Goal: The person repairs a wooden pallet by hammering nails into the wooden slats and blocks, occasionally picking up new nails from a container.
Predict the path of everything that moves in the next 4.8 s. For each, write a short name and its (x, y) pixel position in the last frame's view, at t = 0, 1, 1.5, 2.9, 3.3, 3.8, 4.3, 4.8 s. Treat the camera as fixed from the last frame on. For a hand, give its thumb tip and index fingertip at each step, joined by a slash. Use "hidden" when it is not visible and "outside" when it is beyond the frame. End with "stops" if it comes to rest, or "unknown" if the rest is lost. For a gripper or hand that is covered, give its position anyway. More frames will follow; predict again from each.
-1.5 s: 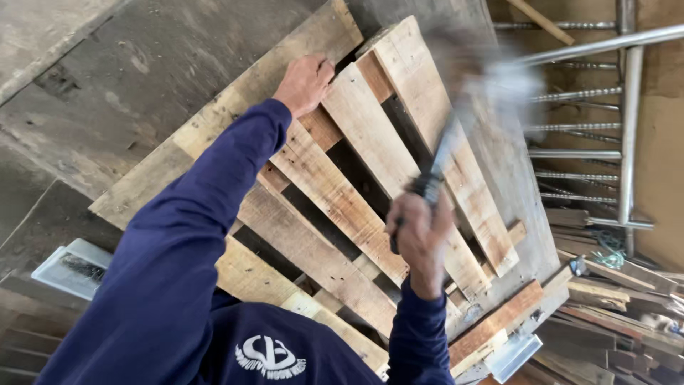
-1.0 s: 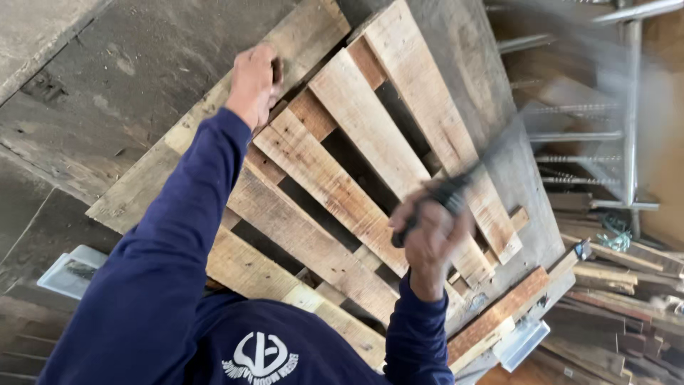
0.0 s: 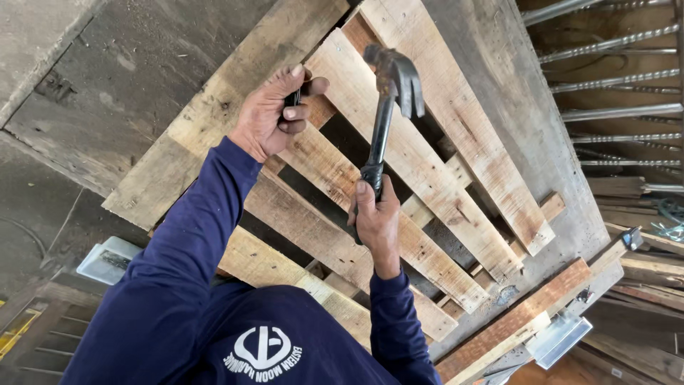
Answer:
claw hammer with black grip: (381, 134) (380, 155) (368, 147) (343, 150) (337, 197) (322, 203) (322, 178) (323, 169)
bunch of dark nails: (292, 99) (304, 63) (315, 80) (268, 60) (248, 78) (266, 122) (272, 120) (239, 139)
left hand: (295, 74)/(300, 84) (327, 65)/(320, 66) (330, 80)/(327, 75) (276, 40)/(277, 57) (239, 58)/(243, 70) (280, 114)/(278, 111) (279, 116)/(278, 113) (255, 137)/(253, 127)
right hand: (358, 183)/(358, 188) (348, 196)/(353, 195) (348, 191)/(350, 193) (355, 203)/(354, 205) (320, 238)/(326, 235) (313, 246)/(319, 247) (316, 227)/(323, 220) (328, 221)/(338, 219)

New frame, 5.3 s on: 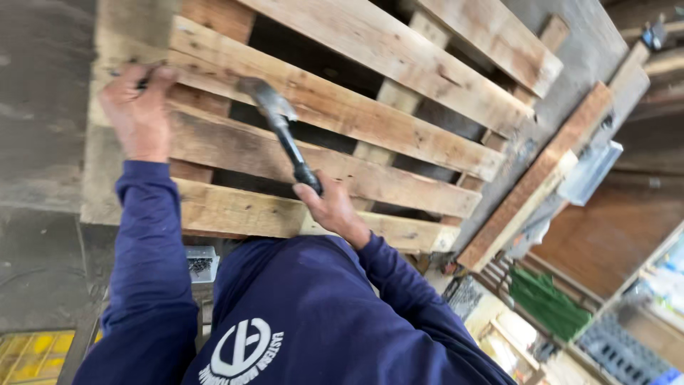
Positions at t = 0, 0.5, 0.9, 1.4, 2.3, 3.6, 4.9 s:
claw hammer with black grip: (286, 141) (267, 140) (368, 131) (459, 136) (390, 61) (282, 122) (252, 118)
bunch of dark nails: (143, 82) (130, 79) (138, 73) (132, 73) (102, 114) (127, 86) (163, 82)
left hand: (172, 72)/(171, 72) (160, 70)/(150, 67) (163, 69)/(161, 71) (161, 66)/(142, 67) (79, 92)/(80, 71) (143, 64)/(147, 60) (169, 70)/(160, 56)
right hand: (298, 187)/(307, 184) (292, 189)/(302, 180) (332, 185)/(312, 172) (361, 182)/(336, 135) (360, 138)/(352, 118) (294, 174)/(306, 169) (279, 174)/(289, 170)

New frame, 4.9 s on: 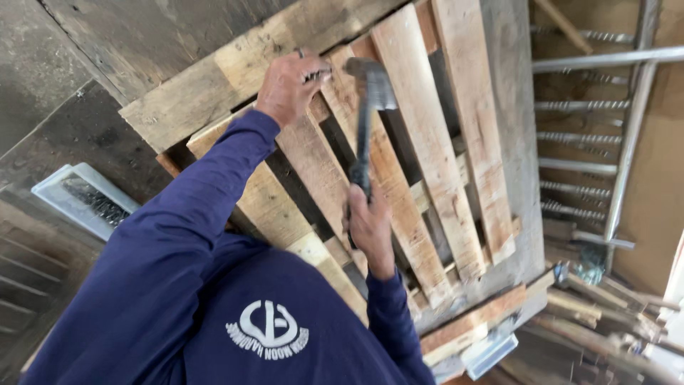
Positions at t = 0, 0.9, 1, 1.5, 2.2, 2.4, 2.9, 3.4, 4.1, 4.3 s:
claw hammer with black grip: (363, 139) (362, 135) (422, 130) (402, 130) (436, 180) (354, 161) (315, 196) (318, 191) (331, 179) (331, 168)
bunch of dark nails: (314, 76) (273, 37) (277, 40) (277, 55) (252, 43) (238, 117) (257, 96) (262, 86) (281, 99) (272, 98)
left hand: (325, 73)/(328, 62) (279, 28)/(277, 32) (279, 31)/(278, 32) (282, 43)/(275, 37) (273, 34)/(267, 41) (248, 92)/(237, 93) (282, 98)/(282, 95) (286, 92)/(286, 90) (293, 102)/(295, 96) (286, 98)/(290, 91)
right hand: (356, 186)/(353, 189) (369, 181)/(364, 192) (405, 180)/(397, 180) (385, 199)/(382, 198) (378, 207)/(374, 196) (342, 198)/(340, 204) (302, 233)/(303, 238) (304, 236)/(306, 239) (309, 222)/(309, 218) (317, 222)/(316, 221)

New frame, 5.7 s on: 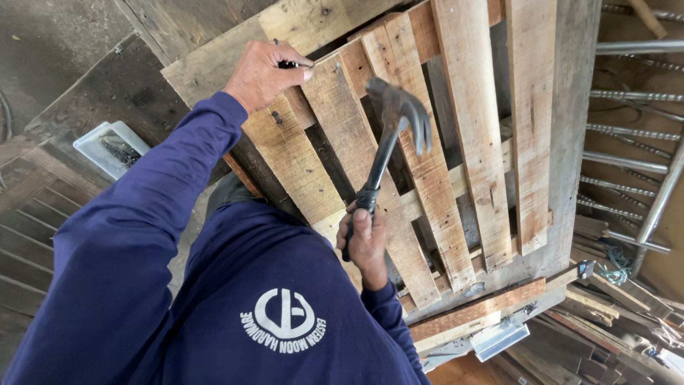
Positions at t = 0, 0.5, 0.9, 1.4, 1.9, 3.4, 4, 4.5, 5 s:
claw hammer with black grip: (383, 160) (597, 301) (636, 263) (614, 301) (415, 172) (389, 212) (355, 171) (356, 172) (331, 204)
bunch of dark nails: (290, 64) (289, 57) (288, 50) (262, 34) (267, 111) (277, 41) (263, 30) (232, 49) (221, 154)
left hand: (310, 74)/(312, 68) (306, 77)/(296, 64) (300, 63)/(292, 57) (273, 28)/(276, 28) (265, 90)/(265, 95) (283, 32)/(279, 29) (272, 29)/(261, 26) (240, 42)/(244, 40) (236, 146)/(237, 136)
right hand: (361, 211)/(348, 211) (449, 236)/(438, 222) (480, 258)/(470, 217) (451, 265)/(446, 226) (367, 214)/(367, 202) (356, 229)/(358, 220) (351, 207)/(352, 206) (348, 214)/(348, 216) (327, 250)/(331, 244)

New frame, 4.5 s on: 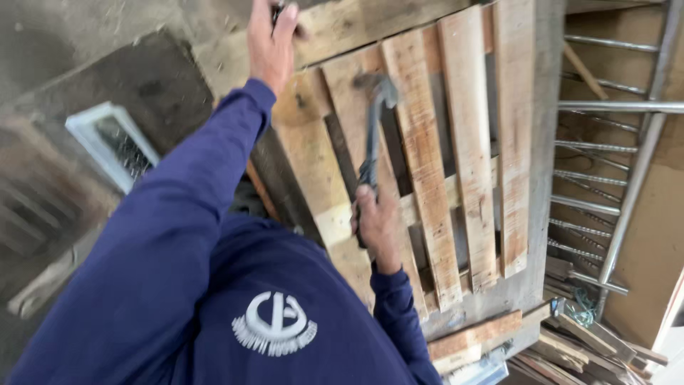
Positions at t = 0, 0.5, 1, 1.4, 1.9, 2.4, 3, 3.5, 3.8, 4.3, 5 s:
claw hammer with black grip: (372, 148) (343, 182) (333, 178) (331, 155) (358, 154) (350, 147) (555, 364) (496, 277) (333, 157) (345, 190) (345, 187)
bunch of dark nails: (277, 13) (246, 114) (268, 97) (271, 103) hidden hidden hidden hidden hidden (264, 128) (285, 117)
left hand: (287, 6)/(288, 8) (264, 106)/(264, 99) (283, 92)/(279, 87) (280, 99)/(275, 88) (263, 127)/(268, 131) (260, 125)/(265, 129) (260, 126)/(265, 131) (261, 125)/(269, 129) (261, 122)/(269, 121) (274, 126)/(278, 128) (292, 120)/(294, 111)
right hand: (363, 187)/(359, 193) (336, 228)/(336, 227) (329, 225)/(332, 226) (330, 206)/(334, 203) (355, 216)/(352, 206) (350, 216)/(358, 203) (440, 289)/(434, 264) (400, 265)/(391, 223) (340, 203)/(341, 196) (331, 234)/(335, 232) (330, 226)/(330, 217)

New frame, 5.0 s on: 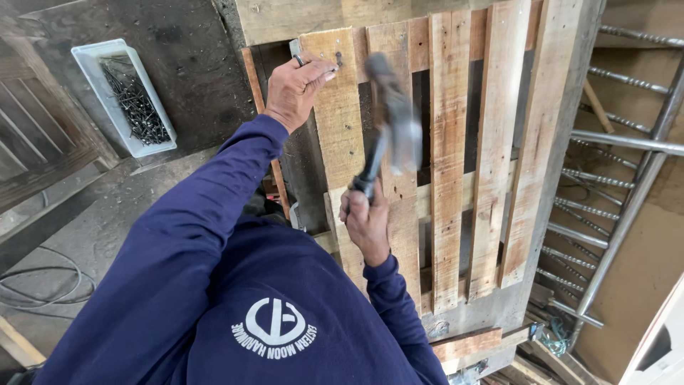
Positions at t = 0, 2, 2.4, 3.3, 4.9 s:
claw hammer with black grip: (376, 155) (405, 191) (357, 148) (480, 247) (518, 257)
bunch of dark nails: (324, 73) hidden (276, 129) (487, 203) (526, 167)
left hand: (331, 77)/(335, 67) (297, 95)/(305, 105) (267, 110)/(276, 118) (503, 197)/(499, 192) (542, 168)/(530, 167)
right hand: (357, 192)/(352, 187) (374, 182)/(376, 177) (357, 189)/(353, 197) (466, 261)/(450, 260) (504, 275)/(491, 275)

